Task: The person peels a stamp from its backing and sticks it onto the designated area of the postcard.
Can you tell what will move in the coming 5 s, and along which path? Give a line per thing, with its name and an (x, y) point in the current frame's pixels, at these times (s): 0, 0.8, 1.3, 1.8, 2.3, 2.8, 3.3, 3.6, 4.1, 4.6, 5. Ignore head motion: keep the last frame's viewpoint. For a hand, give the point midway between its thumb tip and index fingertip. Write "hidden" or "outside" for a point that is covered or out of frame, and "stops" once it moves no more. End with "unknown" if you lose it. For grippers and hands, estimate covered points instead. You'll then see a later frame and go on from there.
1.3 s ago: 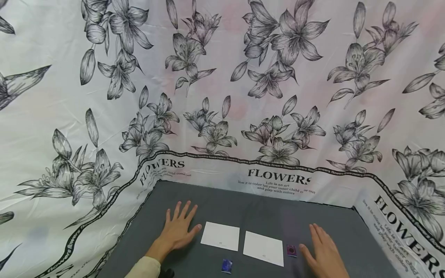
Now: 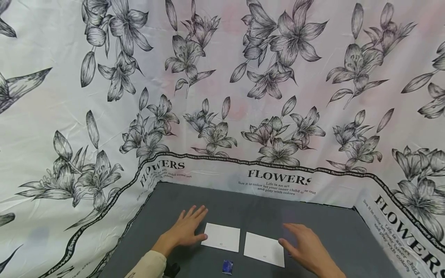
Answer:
left hand: (211, 221) (211, 229) stops
right hand: (282, 231) (270, 235) (263, 239) (253, 243) (243, 252) (236, 262) (233, 263) (234, 263) (235, 261) (236, 256) (235, 253)

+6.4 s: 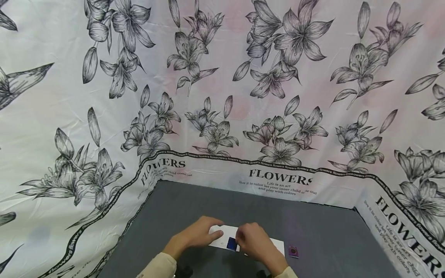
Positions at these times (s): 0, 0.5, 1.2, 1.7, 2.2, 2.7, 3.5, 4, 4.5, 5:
left hand: (227, 227) (234, 237) (232, 235) (233, 235) (233, 230) (233, 237) stops

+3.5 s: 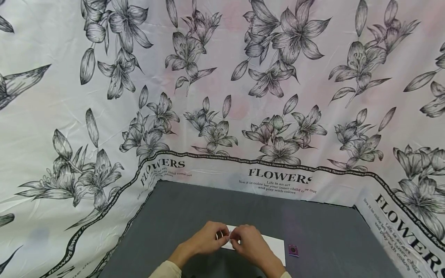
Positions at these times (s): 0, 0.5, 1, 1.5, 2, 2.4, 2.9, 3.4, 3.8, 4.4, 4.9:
white stamp backing paper: hidden hidden hidden (232, 239) (232, 239) (233, 238) (234, 238) (232, 241) (230, 245) (228, 252) (224, 260)
right hand: (234, 239) (234, 240) (235, 239) (236, 239) (237, 238) (238, 238) (239, 237) (239, 240) (238, 243) (234, 249) (232, 258)

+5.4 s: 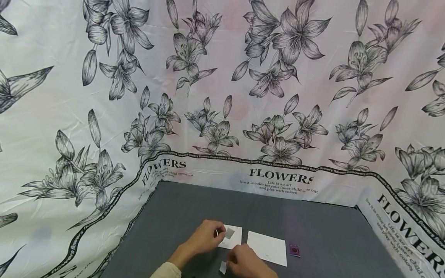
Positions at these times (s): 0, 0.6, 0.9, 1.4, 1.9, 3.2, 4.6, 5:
blue stamp: (229, 233) (229, 233) (230, 233) (230, 233) (229, 234) (230, 235) (230, 242) (230, 243)
left hand: (228, 233) (229, 234) (229, 233) (229, 233) (228, 234) (230, 236) (232, 242) (233, 242)
right hand: (231, 263) (232, 267) (232, 268) (232, 269) (234, 265) (237, 248) (236, 244) (235, 245)

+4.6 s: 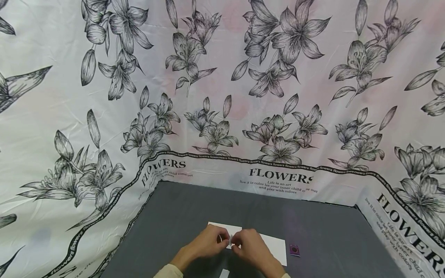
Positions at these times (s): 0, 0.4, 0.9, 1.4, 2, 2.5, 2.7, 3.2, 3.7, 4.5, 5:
blue stamp: (230, 242) (230, 243) (230, 243) (231, 242) (231, 242) (230, 242) (230, 242) (230, 240) (231, 236) (235, 228) (236, 225)
left hand: (232, 242) (232, 242) (232, 240) (231, 238) (231, 238) (230, 238) (230, 238) (230, 236) (233, 233) (235, 225) (237, 222)
right hand: (236, 244) (235, 245) (235, 242) (236, 241) (236, 241) (236, 241) (236, 241) (237, 238) (240, 234) (242, 227) (243, 223)

